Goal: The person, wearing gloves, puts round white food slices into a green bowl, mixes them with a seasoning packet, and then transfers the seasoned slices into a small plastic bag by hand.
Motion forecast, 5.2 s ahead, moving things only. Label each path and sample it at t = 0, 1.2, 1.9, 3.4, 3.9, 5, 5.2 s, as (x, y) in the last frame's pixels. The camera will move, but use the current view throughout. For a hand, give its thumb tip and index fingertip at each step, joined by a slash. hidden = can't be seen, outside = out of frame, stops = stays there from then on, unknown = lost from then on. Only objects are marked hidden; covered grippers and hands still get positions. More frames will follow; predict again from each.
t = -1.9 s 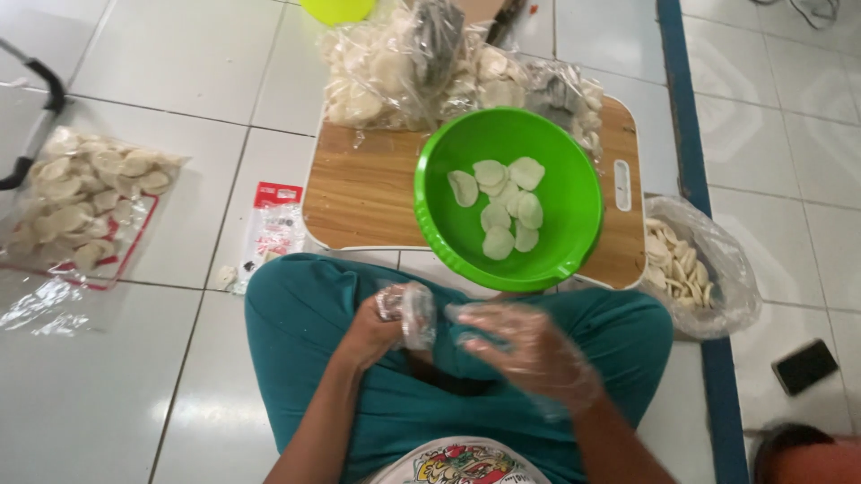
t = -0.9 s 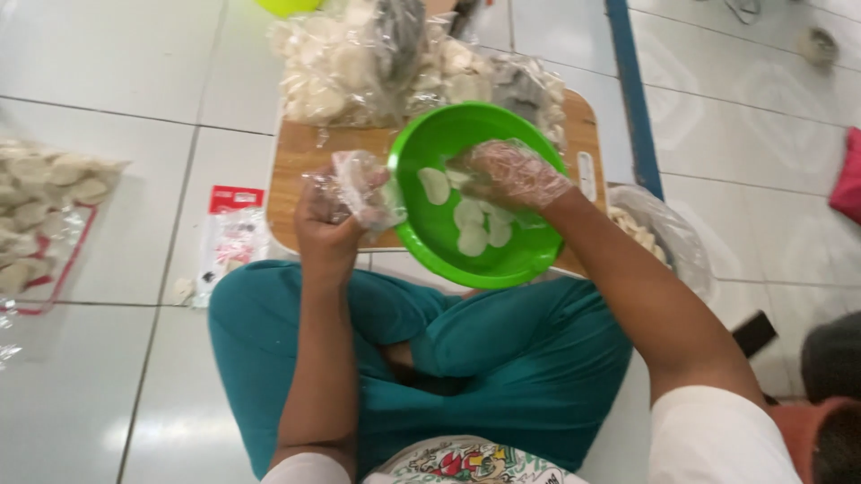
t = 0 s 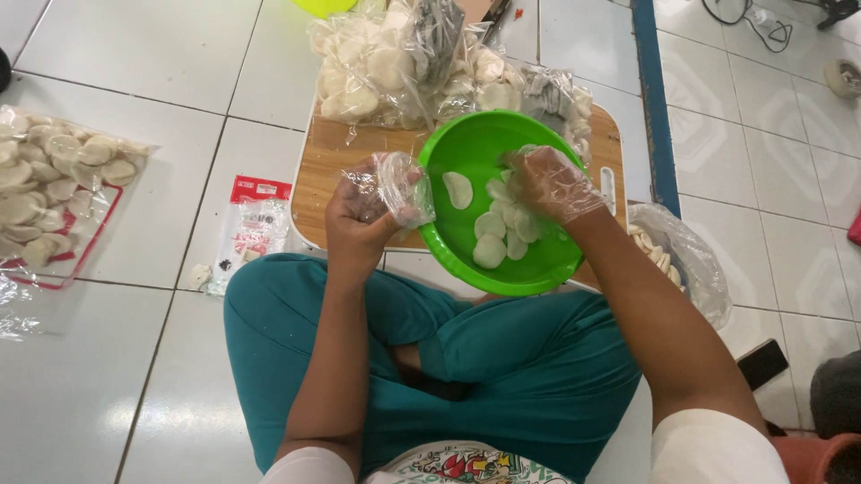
small clear plastic bag: (396, 190) (497, 230) (617, 241) (633, 231) (461, 177) (351, 210) (356, 207)
small stack of round white slices: hidden (532, 230) (590, 248) (608, 258) (455, 203) (347, 222) (356, 219)
left hand: (414, 212)/(383, 159) (522, 259)/(484, 198) (624, 248)/(614, 216) (612, 229)/(607, 202) (431, 184)/(433, 155) (321, 204)/(350, 202) (334, 196)/(364, 202)
right hand: (508, 179)/(502, 163) (547, 232)/(553, 231) (643, 247)/(652, 242) (713, 273)/(637, 236) (567, 212)/(567, 195) (487, 197)/(491, 192) (481, 196)/(485, 176)

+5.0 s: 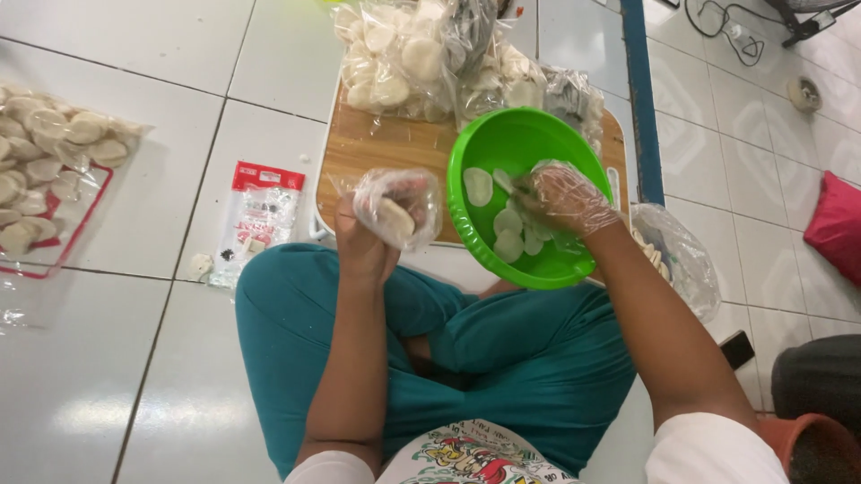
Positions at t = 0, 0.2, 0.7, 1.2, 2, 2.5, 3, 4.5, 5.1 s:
small clear plastic bag: (398, 206) (412, 203) (423, 207) (450, 189) (465, 194) (468, 194) (476, 200) (478, 200) (476, 211)
small stack of round white slices: (394, 218) (412, 215) (422, 220) (437, 206) (455, 211) (460, 211) (466, 217) (469, 216) (473, 228)
left hand: (371, 199)/(396, 197) (393, 191)/(418, 199) (412, 201)/(428, 201) (448, 208)/(441, 182) (485, 232)/(449, 180) (491, 233)/(454, 178) (496, 241)/(461, 183) (502, 240)/(463, 184) (506, 243)/(464, 201)
right hand: (516, 195)/(518, 190) (515, 195)/(516, 175) (506, 202)/(520, 175) (505, 200)/(505, 183) (474, 243)/(494, 233) (478, 245)/(496, 238) (494, 252)/(507, 252) (495, 244)/(514, 238) (507, 247)/(519, 245)

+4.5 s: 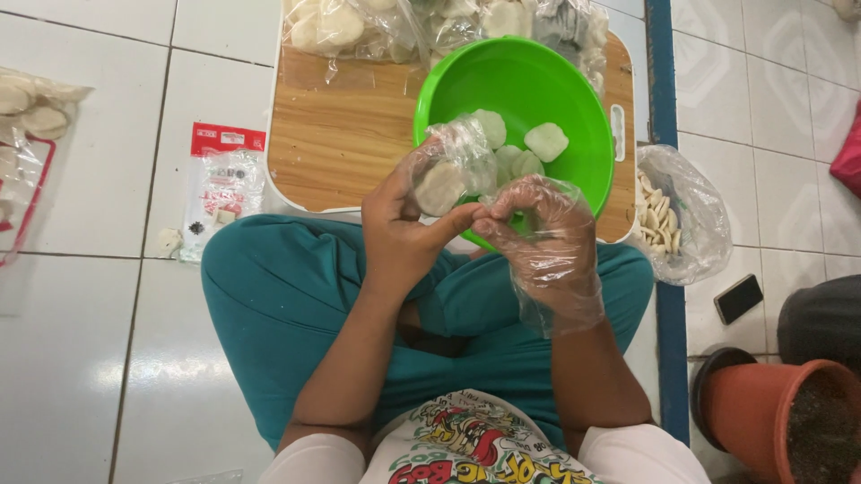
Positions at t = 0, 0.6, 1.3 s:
small clear plastic bag: (449, 167) (448, 179) (404, 158)
small stack of round white slices: (439, 187) (446, 200) (400, 183)
left hand: (479, 214)/(430, 148) (485, 217)/(434, 167) (415, 199)/(380, 143)
right hand: (470, 220)/(492, 212) (486, 220)/(500, 217) (581, 170)/(572, 188)

